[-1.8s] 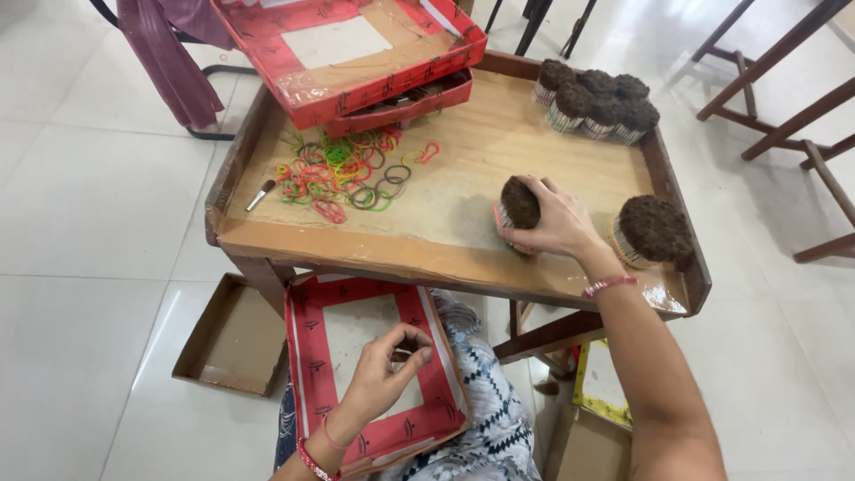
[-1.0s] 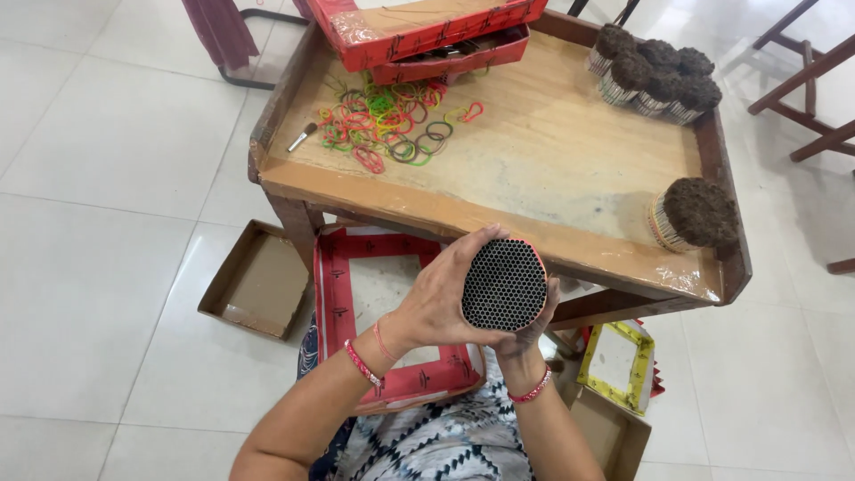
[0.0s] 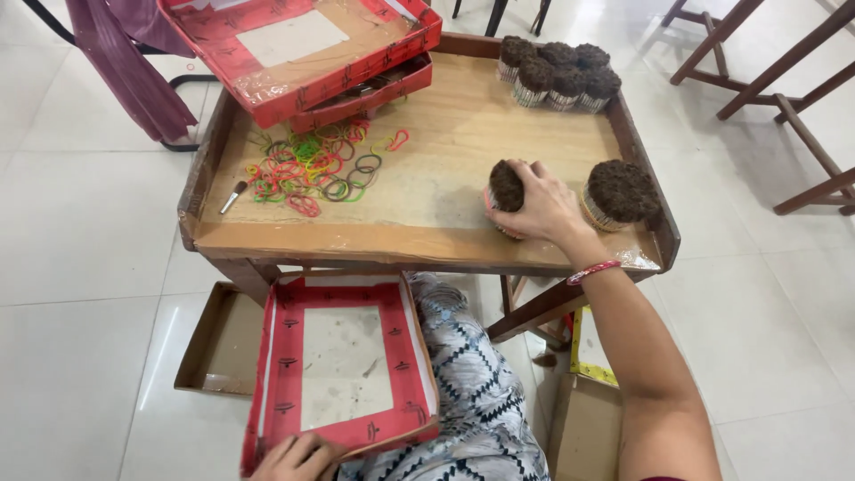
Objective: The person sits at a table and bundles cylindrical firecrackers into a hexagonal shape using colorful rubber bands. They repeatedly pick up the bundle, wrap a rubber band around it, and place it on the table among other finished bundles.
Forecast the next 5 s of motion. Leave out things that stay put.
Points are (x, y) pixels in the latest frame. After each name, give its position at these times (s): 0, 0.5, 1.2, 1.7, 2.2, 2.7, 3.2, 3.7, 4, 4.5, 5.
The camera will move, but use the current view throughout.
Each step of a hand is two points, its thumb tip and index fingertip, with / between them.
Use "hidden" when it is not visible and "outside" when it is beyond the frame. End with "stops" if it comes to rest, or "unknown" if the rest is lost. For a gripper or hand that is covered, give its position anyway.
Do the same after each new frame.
large brown-topped bundle with pink band: (506, 194) (591, 121) (633, 157) stops
red cardboard box lid: (343, 367) (183, 406) (205, 354) (219, 357) (232, 323) stops
brown-topped bundle of silver tubes: (533, 80) (533, 80) (533, 80) (545, 84) (532, 101) (503, 164) (500, 181) (485, 215) (472, 227) (471, 226) (474, 220)
small brown-topped bundle of silver tubes: (516, 57) (516, 57) (516, 57) (534, 56) (504, 77) (478, 82) (471, 105) (453, 170) (443, 182) (443, 184) (450, 186)
left hand: (319, 464)/(330, 447) (194, 451)/(185, 430) (251, 404)/(231, 382) (255, 378)/(250, 367) (281, 350)/(281, 336) (442, 225)/(446, 207) (480, 124)/(487, 106) (460, 192)/(442, 139) (443, 208)/(436, 148) (432, 218)/(424, 158) (453, 259)/(442, 159)
right hand: (490, 217)/(511, 160) (563, 144)/(609, 95) (573, 122)/(612, 85) (516, 93)/(553, 46) (512, 96)/(526, 74) (488, 152)/(512, 105) (487, 227)/(531, 136) (465, 260)/(525, 178) (504, 224)/(511, 170) (503, 233)/(510, 191) (466, 262)/(526, 175)

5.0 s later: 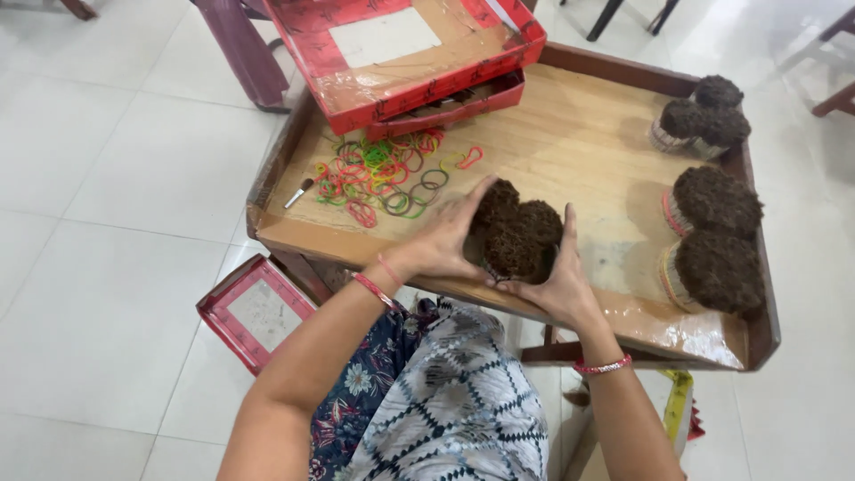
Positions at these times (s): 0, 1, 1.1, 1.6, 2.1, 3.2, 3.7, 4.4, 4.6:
brown-topped bundle of silver tubes: (514, 247) (515, 235) (515, 235) (515, 235) (515, 235) (516, 225) (524, 224) (515, 220) (512, 217)
yellow rubber band: hidden (478, 177) (468, 188) (426, 239) (488, 305) hidden hidden hidden hidden
left hand: (487, 280)/(491, 175) (471, 192)/(473, 165) (453, 188)/(455, 167) (427, 208)/(430, 193) (471, 314)/(488, 292) (460, 192)/(474, 172) (463, 219)/(475, 189) (503, 268)/(481, 169) (485, 248)/(476, 161)
right hand: (500, 284)/(581, 203) (546, 266)/(572, 237) (515, 264)/(542, 237) (504, 288)/(518, 274) (489, 311)/(496, 287) (548, 262)/(564, 204) (550, 264)/(556, 235) (513, 268)/(530, 173) (496, 260)/(562, 195)

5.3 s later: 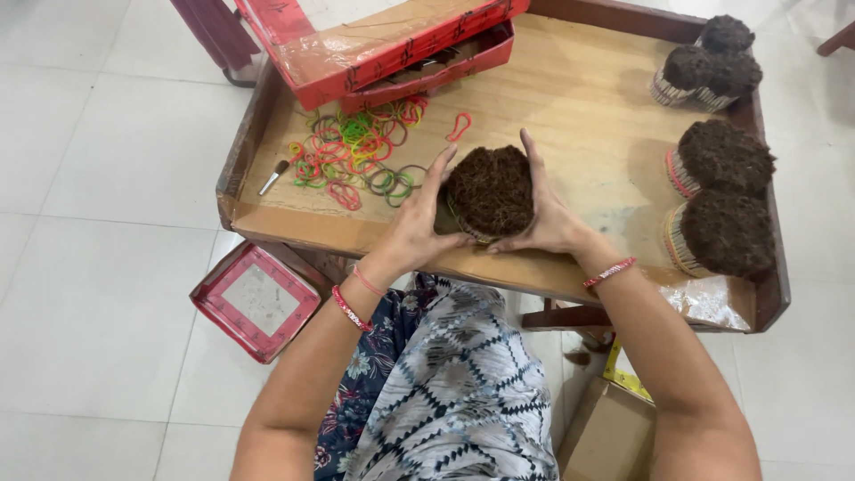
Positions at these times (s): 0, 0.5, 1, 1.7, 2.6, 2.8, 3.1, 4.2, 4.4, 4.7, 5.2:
brown-topped bundle of silver tubes: (489, 194) (510, 205) (529, 230) (565, 235) (503, 193) (501, 188) (503, 193) (542, 229) (550, 235) (575, 227) (585, 204)
yellow rubber band: hidden hidden (505, 209) (573, 221) (488, 228) hidden hidden hidden (553, 226) (589, 213) (570, 200)
green rubber band: hidden hidden hidden hidden hidden hidden hidden hidden hidden (539, 268) (469, 201)
left hand: (472, 243)/(450, 144) (481, 244)/(459, 144) (525, 283)/(569, 260) (513, 312)/(523, 302) (450, 214)/(467, 139) (459, 224)/(478, 142) (464, 234)/(483, 141) (530, 292)/(550, 248) (531, 284)/(548, 255) (503, 305)/(512, 294) (452, 219)/(455, 201)
right hand: (491, 251)/(531, 129) (507, 253)/(536, 171) (538, 270)/(533, 245) (601, 283)/(541, 224) (497, 244)/(577, 139) (481, 232)/(562, 136) (490, 240)/(559, 137) (540, 258)/(534, 230) (570, 261)/(539, 243) (610, 256)/(569, 202) (591, 232)/(579, 187)

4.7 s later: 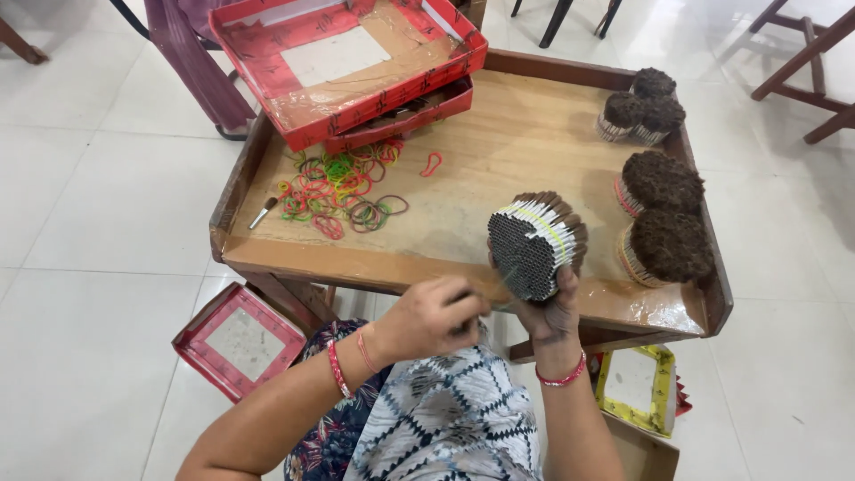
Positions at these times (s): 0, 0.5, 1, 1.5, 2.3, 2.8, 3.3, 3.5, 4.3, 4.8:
brown-topped bundle of silver tubes: (536, 246) (545, 226) (471, 219) (467, 220) (462, 219) (499, 240) (494, 243) (504, 245) (496, 218) (475, 211)
yellow rubber band: (549, 234) (533, 223) hidden hidden hidden (490, 247) hidden hidden hidden hidden
green rubber band: (502, 283) (438, 227) (391, 185) stops
left hand: (475, 322)/(482, 311) (427, 246)/(428, 229) (425, 232)/(431, 167) (440, 257)/(445, 172) (443, 259)/(448, 165) (471, 255)/(488, 199) (503, 291)/(535, 279) (501, 283)/(529, 263) (469, 198)/(461, 177) (433, 176)/(435, 161)
right hand: (569, 270)/(532, 225) (551, 250)/(541, 211) (488, 262)/(554, 183) (453, 261)/(502, 173) (455, 262)/(491, 174) (502, 265)/(493, 234) (509, 282)/(499, 269) (523, 271)/(498, 264) (476, 260)/(554, 199) (534, 207)/(535, 195)

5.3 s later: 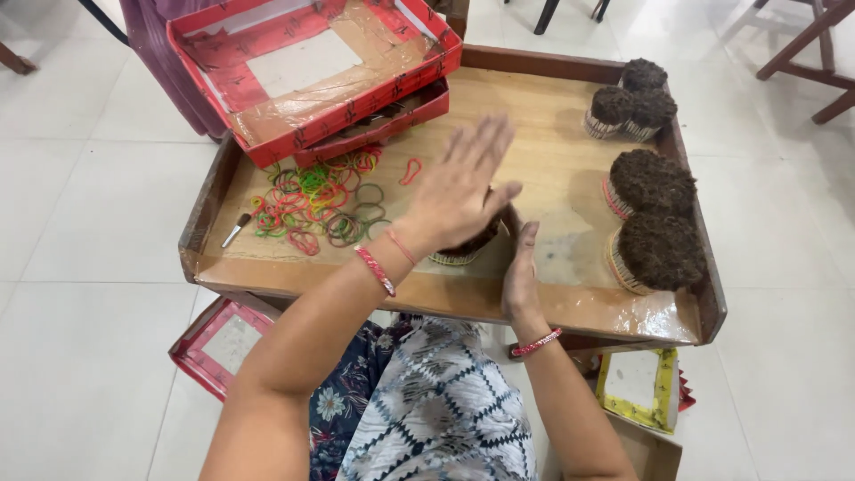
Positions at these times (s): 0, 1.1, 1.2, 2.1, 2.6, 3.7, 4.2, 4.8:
brown-topped bundle of silver tubes: (468, 237) (487, 238) (478, 227) (474, 239) stops
red rubber band: (410, 171) (410, 171) (410, 171) (410, 171) (414, 172) (485, 231) hidden hidden
left hand: (516, 186)/(507, 125) (519, 177)/(504, 120) (520, 223)/(510, 175) (474, 282)/(458, 177) (420, 196)/(425, 189) (405, 269)/(445, 222) (430, 217)/(452, 193) (385, 173)/(389, 153)
right hand: (535, 225)/(507, 207) (555, 214)/(519, 200) (552, 217)/(533, 203) (482, 279)/(517, 205) (522, 272)/(561, 232) (527, 295)/(536, 237) (514, 277)/(519, 215) (514, 282)/(531, 227)

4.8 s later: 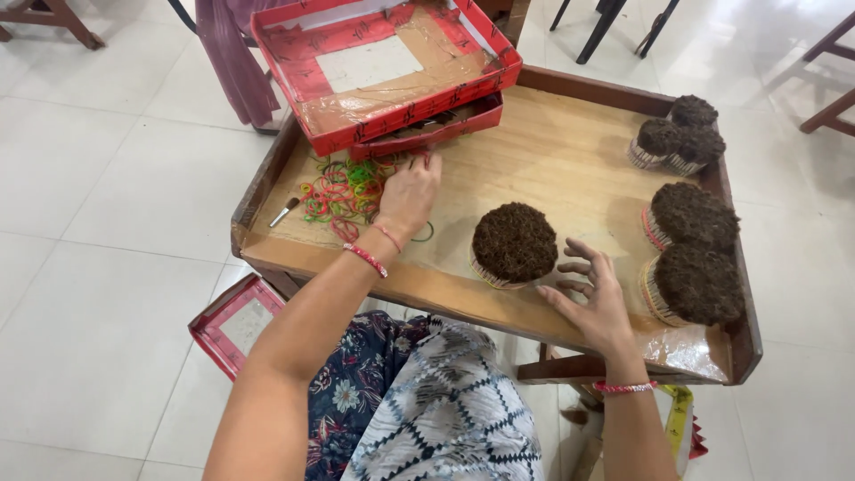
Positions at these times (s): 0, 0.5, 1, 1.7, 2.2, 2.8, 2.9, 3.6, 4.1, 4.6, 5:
brown-topped bundle of silver tubes: (513, 244) (513, 244) (513, 244) (513, 244) (513, 244) (513, 244) (513, 244) (513, 244) (516, 244) (531, 246) (518, 247)
yellow rubber band: hidden (434, 207) (427, 218) (439, 194) (430, 194) (443, 187) (443, 186) (521, 208) hidden hidden hidden
left hand: (423, 177)/(429, 158) (421, 203)/(418, 191) (410, 214)/(407, 196) (417, 196)/(414, 166) (402, 194)/(400, 169) (429, 191)/(434, 172) (440, 196)/(442, 178) (436, 238)/(477, 197) (473, 230)/(493, 211) (441, 247)/(443, 235) (492, 273)/(496, 206)
right hand: (539, 296)/(562, 244) (475, 277)/(486, 240) (443, 233)/(446, 217) (465, 205)/(467, 186) (464, 191)/(464, 182) (455, 181)/(450, 172) (449, 182)/(449, 174) (564, 279)/(569, 227) (538, 290)/(544, 231) (538, 296)/(563, 237) (509, 289)/(557, 203)

